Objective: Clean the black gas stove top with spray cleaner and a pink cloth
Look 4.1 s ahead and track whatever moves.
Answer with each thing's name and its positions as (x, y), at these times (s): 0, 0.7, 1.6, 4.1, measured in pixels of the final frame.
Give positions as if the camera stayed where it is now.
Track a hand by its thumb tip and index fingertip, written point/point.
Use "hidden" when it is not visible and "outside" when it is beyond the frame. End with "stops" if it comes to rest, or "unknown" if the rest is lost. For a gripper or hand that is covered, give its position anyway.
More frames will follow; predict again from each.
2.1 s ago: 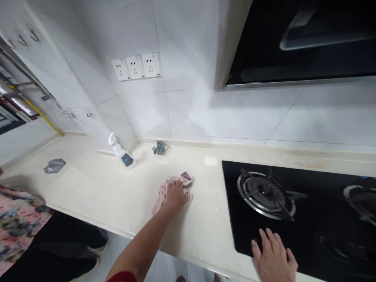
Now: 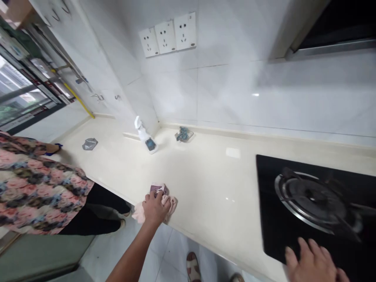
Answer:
pink cloth: (155, 204) (279, 267) (183, 213) (152, 215)
left hand: (167, 200)/(163, 194) (263, 244)/(257, 231) (180, 223)/(179, 213) (148, 206)/(152, 204)

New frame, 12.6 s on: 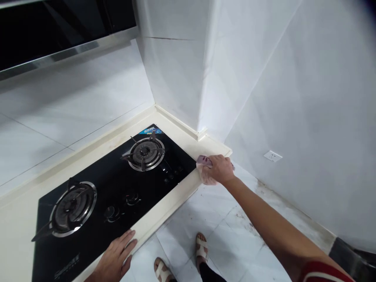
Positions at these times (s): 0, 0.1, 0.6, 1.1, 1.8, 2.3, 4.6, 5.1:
pink cloth: (210, 168) (207, 170) (154, 224) (214, 165) (186, 235) (200, 188) (164, 227) outside
left hand: (128, 253)/(137, 242) (128, 253)/(137, 242) (126, 253)/(135, 243) (126, 256)/(137, 244) (126, 249)/(135, 240) (128, 250)/(134, 241) (133, 254)/(140, 243) outside
right hand: (203, 170)/(204, 165) (200, 172)/(202, 164) (143, 243)/(142, 222) (212, 164)/(215, 159) (189, 222)/(191, 216) (197, 186)/(200, 185) (160, 227)/(168, 220) (122, 276)/(132, 261)

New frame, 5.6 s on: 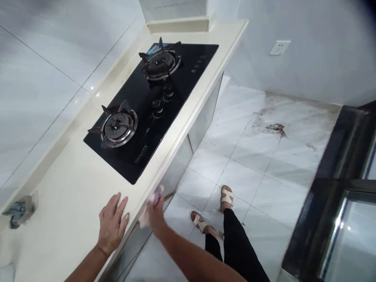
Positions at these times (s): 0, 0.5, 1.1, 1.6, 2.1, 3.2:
pink cloth: (151, 207) (191, 136) (169, 179) (154, 229) (173, 255) (181, 276)
grey cabinet door with copper trim: (138, 239) (138, 239) (138, 239) (138, 239) (138, 239) (166, 242)
left hand: (125, 213)/(126, 198) (126, 213)/(127, 198) (127, 214)/(128, 199) (129, 215)/(129, 200) (131, 248)/(127, 236) outside/(173, 260)
right hand: (151, 194)/(156, 185) (189, 134)/(195, 130) (167, 175)/(172, 170) (151, 232)/(147, 219) (170, 255)/(165, 234) (181, 279)/(170, 248)

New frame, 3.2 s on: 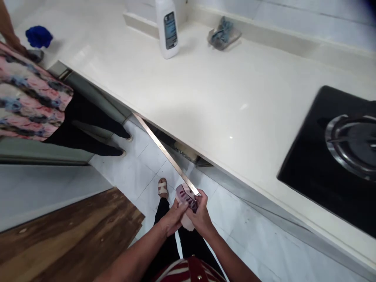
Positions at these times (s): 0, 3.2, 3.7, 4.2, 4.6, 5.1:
pink cloth: (186, 204) hidden hidden (136, 123) (173, 152) (180, 164)
grey cabinet door with copper trim: (167, 159) (168, 161) (163, 146) (168, 162) (155, 146) (157, 148)
right hand: (185, 205)/(197, 190) (184, 210)/(190, 206) (202, 196)/(203, 190) (202, 192)/(197, 188) (199, 131)/(199, 119) (205, 181)/(208, 170)

